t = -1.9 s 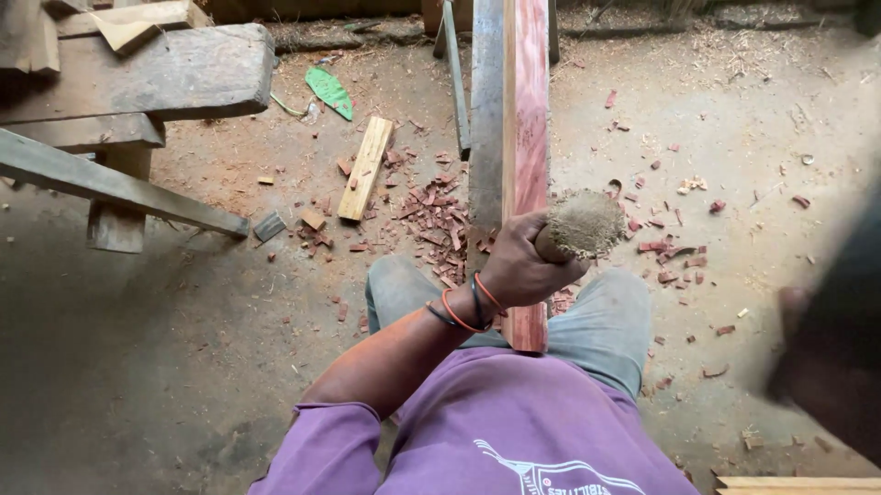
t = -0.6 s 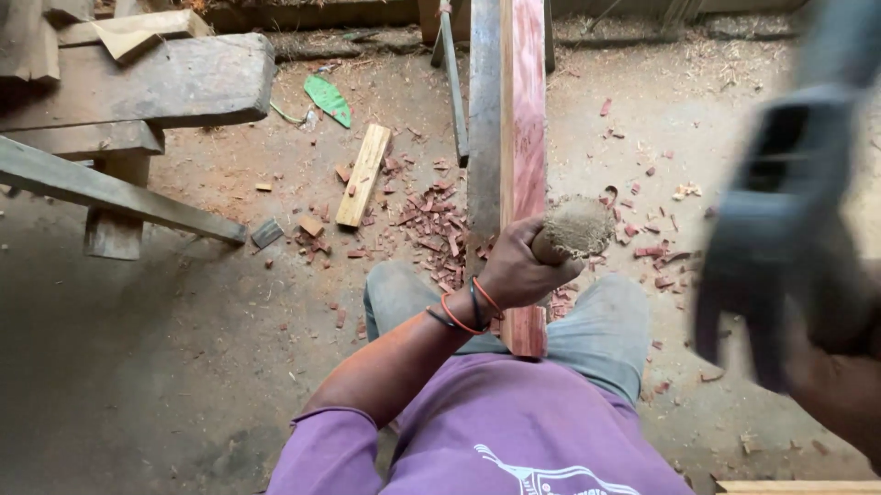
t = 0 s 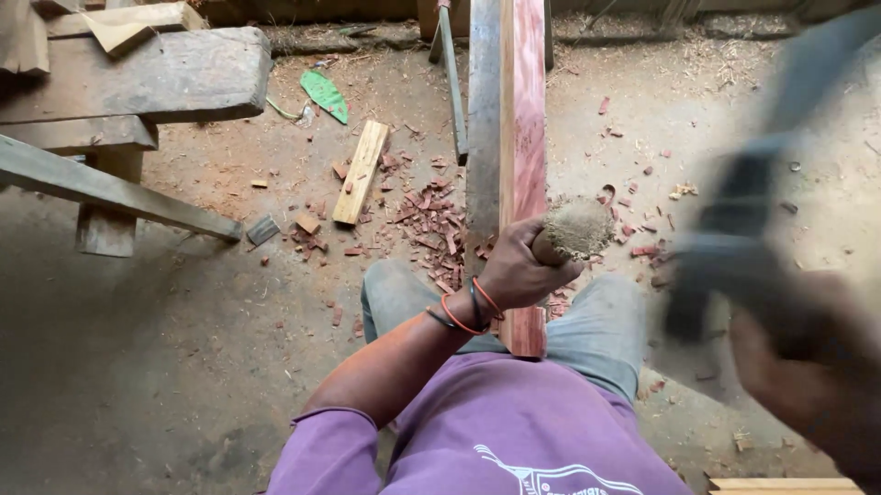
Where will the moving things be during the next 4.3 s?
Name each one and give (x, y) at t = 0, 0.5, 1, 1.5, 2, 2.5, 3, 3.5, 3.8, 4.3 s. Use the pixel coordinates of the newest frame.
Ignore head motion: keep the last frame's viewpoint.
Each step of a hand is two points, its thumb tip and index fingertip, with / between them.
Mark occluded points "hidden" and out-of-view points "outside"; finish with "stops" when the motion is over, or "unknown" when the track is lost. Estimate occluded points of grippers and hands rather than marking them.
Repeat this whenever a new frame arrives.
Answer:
black claw hammer: (743, 254) (735, 256) (682, 239) (689, 232) (641, 246) (634, 272) (609, 281) (646, 301) (625, 284) (679, 282)
wooden-handled chisel: (566, 235) (564, 238) (401, 241) (523, 248) (532, 238) (523, 226) (528, 227) (533, 229) (530, 223) (545, 229)
left hand: (582, 265)/(586, 233) (581, 265)/(585, 235) (444, 259)/(433, 246) (543, 268)/(546, 240) (570, 265)/(578, 231) (573, 266)/(577, 238) (568, 276)/(569, 235) (578, 256)/(583, 218) (575, 256)/(581, 228) (586, 261)/(591, 221)
right hand: (715, 324)/(731, 307) (707, 322)/(723, 311) (729, 320)/(753, 313) (712, 323)/(751, 311) (702, 338)/(736, 314) (727, 359)/(745, 318) (692, 364)/(733, 344) (722, 378)/(751, 367) (691, 361)/(736, 350) (693, 356)/(737, 347)

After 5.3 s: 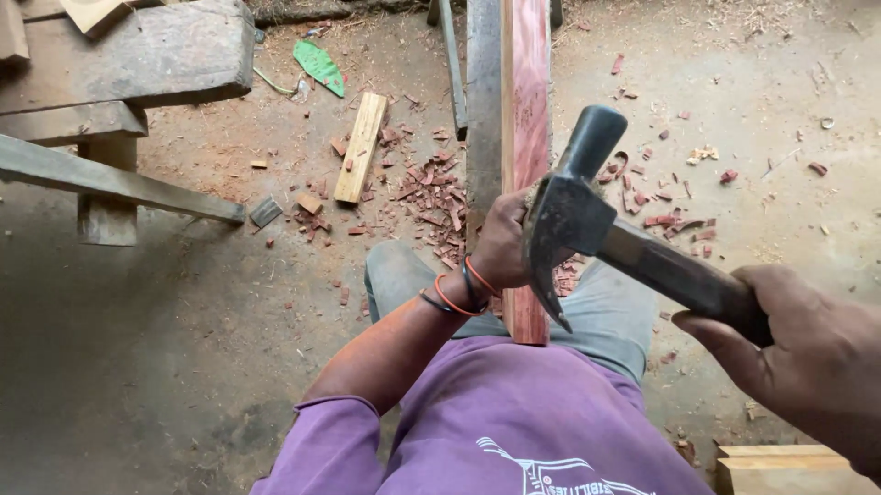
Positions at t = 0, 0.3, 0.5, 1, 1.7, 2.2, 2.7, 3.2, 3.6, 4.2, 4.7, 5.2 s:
black claw hammer: (613, 242) (772, 236) (609, 234) (616, 229) (737, 240) (665, 228) (672, 238) (653, 248) (622, 259) (623, 266) (652, 260) (697, 259)
wooden-handled chisel: (560, 210) (563, 211) (563, 211) (563, 212) (564, 212) (416, 216) (505, 224) (521, 216) (515, 211) (525, 212) (533, 212) (539, 223)
left hand: (576, 241)/(580, 208) (579, 241)/(587, 200) (577, 246)/(581, 209) (578, 240)/(582, 204) (582, 238)/(586, 201) (467, 230)/(454, 222) (543, 250)/(540, 237) (563, 239)/(571, 207) (572, 245)/(571, 205) (575, 260)/(576, 222) (590, 254)/(588, 217) (591, 252)/(594, 210)
right hand: (689, 329)/(742, 299) (710, 324)/(749, 320) (687, 323)/(742, 306) (700, 316)/(745, 295) (724, 317)/(751, 312) (709, 313)/(748, 297) (735, 332)/(769, 302) (722, 342)/(757, 309) (709, 349)/(746, 321) (712, 359)/(752, 343) (738, 358)/(754, 325) (732, 349)/(760, 339)

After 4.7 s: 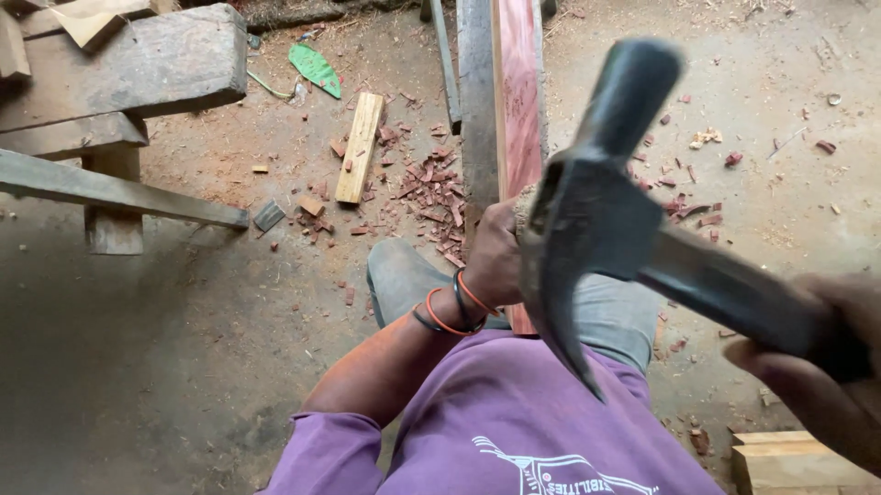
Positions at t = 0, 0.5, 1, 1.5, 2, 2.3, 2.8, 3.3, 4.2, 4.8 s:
black claw hammer: (650, 253) (696, 250) (722, 256) (744, 263) (684, 248) (652, 240) (715, 242) (610, 282) (621, 281) (647, 285)
wooden-handled chisel: (524, 209) (531, 220) (544, 226) (555, 229) (562, 226) (533, 227) (550, 235) (544, 244) (534, 258) (561, 252)
left hand: (584, 250)/(581, 212) (584, 248)/(586, 205) (585, 249)/(588, 214) (587, 248)/(590, 213) (589, 254)/(592, 215) (581, 249)/(585, 218) (581, 259)/(583, 222) (584, 266)/(584, 231) stops
right hand: (739, 351)/(757, 316) (734, 342)/(764, 330) (724, 349)/(760, 339) (729, 354)/(754, 336) unknown

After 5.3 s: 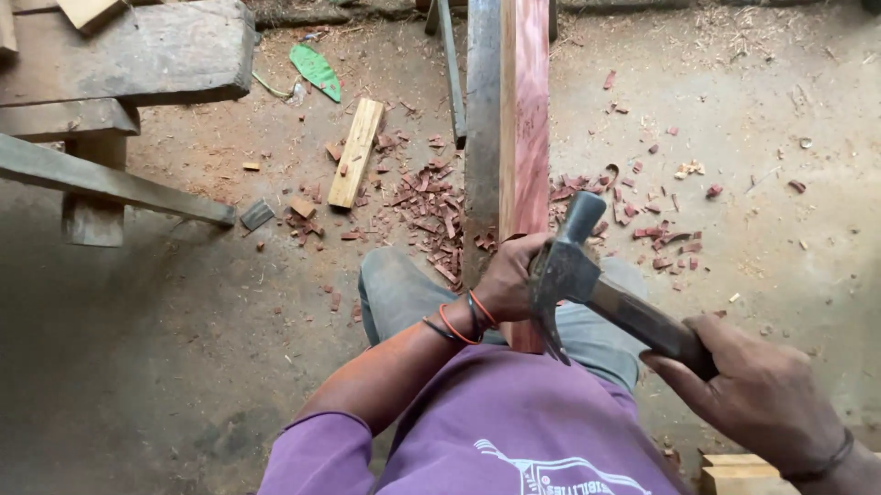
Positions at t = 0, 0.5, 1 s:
black claw hammer: (596, 292) (625, 289) (661, 306)
wooden-handled chisel: (537, 267) (546, 270) (558, 261)

